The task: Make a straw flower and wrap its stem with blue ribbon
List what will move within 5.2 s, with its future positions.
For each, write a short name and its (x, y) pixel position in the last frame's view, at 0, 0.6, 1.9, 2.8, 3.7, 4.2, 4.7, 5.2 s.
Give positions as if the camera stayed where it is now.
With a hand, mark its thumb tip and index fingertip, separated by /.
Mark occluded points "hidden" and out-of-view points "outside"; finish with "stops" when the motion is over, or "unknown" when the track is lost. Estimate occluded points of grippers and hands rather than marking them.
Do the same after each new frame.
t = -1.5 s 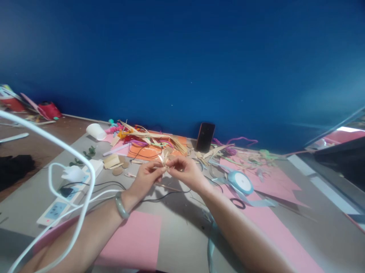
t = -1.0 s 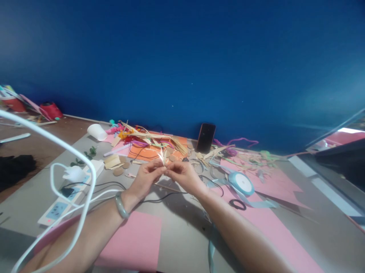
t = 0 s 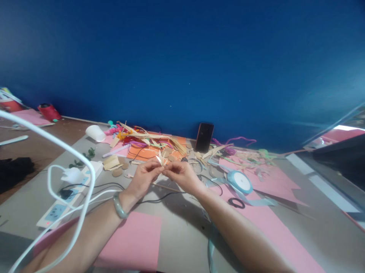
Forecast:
straw flower: (161, 161) (162, 159) (183, 203) (159, 156) (169, 167) (165, 164) (169, 166) (171, 166)
small straw petal: hidden hidden hidden (176, 160) (174, 168) (179, 162) stops
left hand: (164, 167)/(162, 171) (164, 167)/(162, 172) (168, 198)/(176, 195) (161, 164)/(160, 166) (169, 175)/(165, 176) (168, 172)/(166, 172) (170, 175)/(170, 174) (170, 176)/(170, 175)
right hand: (163, 171)/(165, 175) (167, 171)/(164, 171) (121, 165)/(121, 166) (178, 161)/(177, 163) (175, 172)/(173, 174) (177, 168)/(179, 171) (175, 168)/(179, 175) (172, 169)/(176, 176)

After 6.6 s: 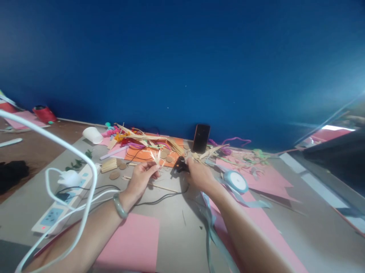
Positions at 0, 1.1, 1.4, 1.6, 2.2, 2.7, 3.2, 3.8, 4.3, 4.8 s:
black hot glue gun: (181, 165) (178, 165) (184, 159) (186, 152) (182, 157) (178, 164) stops
right hand: (191, 174)/(188, 165) (179, 172)/(174, 169) (182, 165)/(181, 160) (186, 159)/(190, 169) (183, 167)/(188, 173) (178, 171)/(185, 178) (178, 172)/(187, 179) stops

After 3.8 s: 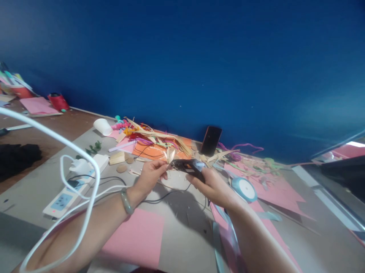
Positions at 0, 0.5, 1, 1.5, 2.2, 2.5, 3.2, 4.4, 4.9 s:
straw flower: (170, 156) (169, 155) (170, 157) (169, 157) (169, 157) (169, 157) (169, 157) (180, 167) (179, 167)
black hot glue gun: (188, 167) (188, 165) (188, 167) (188, 167) (188, 167) (188, 167) (195, 175) hidden hidden
left hand: (170, 165)/(169, 168) (171, 165)/(170, 168) (171, 165)/(170, 168) (171, 165)/(170, 168) (171, 165)/(170, 169) (172, 165)/(170, 169) (171, 166)/(171, 168) (180, 178)/(177, 181) (177, 177)/(174, 178)
right hand: (189, 174)/(198, 182) (190, 173)/(198, 181) (189, 175)/(199, 183) (189, 174)/(199, 182) (189, 174)/(198, 182) (189, 174)/(198, 182) (204, 181)/(202, 176) (184, 173)/(184, 178) (182, 173)/(185, 178)

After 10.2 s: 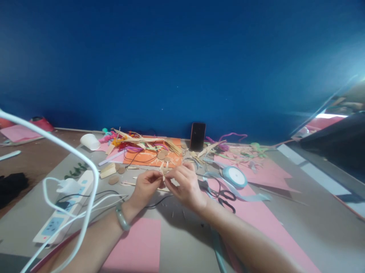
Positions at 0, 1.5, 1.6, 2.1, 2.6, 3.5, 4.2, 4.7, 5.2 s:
straw flower: (164, 171) (151, 159) (150, 159) (151, 159) (155, 161) (156, 162) (156, 162) (158, 168) (160, 166)
small straw petal: hidden hidden hidden hidden (167, 163) (162, 170) (169, 161) (165, 163) (167, 164)
left hand: (165, 178)/(163, 180) (154, 166)/(153, 167) (153, 165)/(151, 166) (153, 165)/(153, 167) (161, 170)/(159, 170) (160, 170)/(157, 172) (160, 170)/(157, 172) (162, 172)/(160, 172) (162, 173)/(161, 174)
right hand: (167, 176)/(167, 180) (172, 169)/(170, 170) (169, 167)/(168, 169) (160, 163)/(160, 164) (165, 163)/(169, 165) (166, 171)/(168, 170) (165, 163)/(168, 169) (166, 167)/(170, 173) (166, 168)/(171, 174)

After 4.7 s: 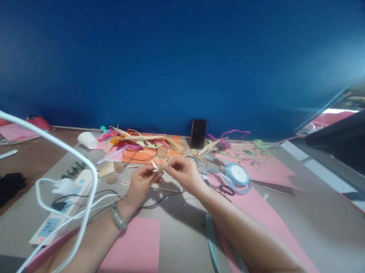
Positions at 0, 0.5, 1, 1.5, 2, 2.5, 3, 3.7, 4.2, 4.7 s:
straw flower: (157, 167) (159, 165) (160, 165) (158, 166) (159, 167) (160, 167) (151, 161) (150, 162) (151, 165) (153, 168)
black hot glue gun: (182, 184) (182, 184) (182, 184) (182, 184) (182, 184) (182, 184) (187, 176) (195, 153) (183, 171) (179, 171)
right hand: (166, 166)/(170, 172) (166, 167)/(171, 174) (162, 166)/(168, 174) (161, 167)/(165, 174) (161, 167)/(164, 173) (162, 168)/(164, 174) (197, 186)/(190, 174) (195, 158)/(193, 155) (179, 177)/(181, 177) (176, 177)/(184, 180)

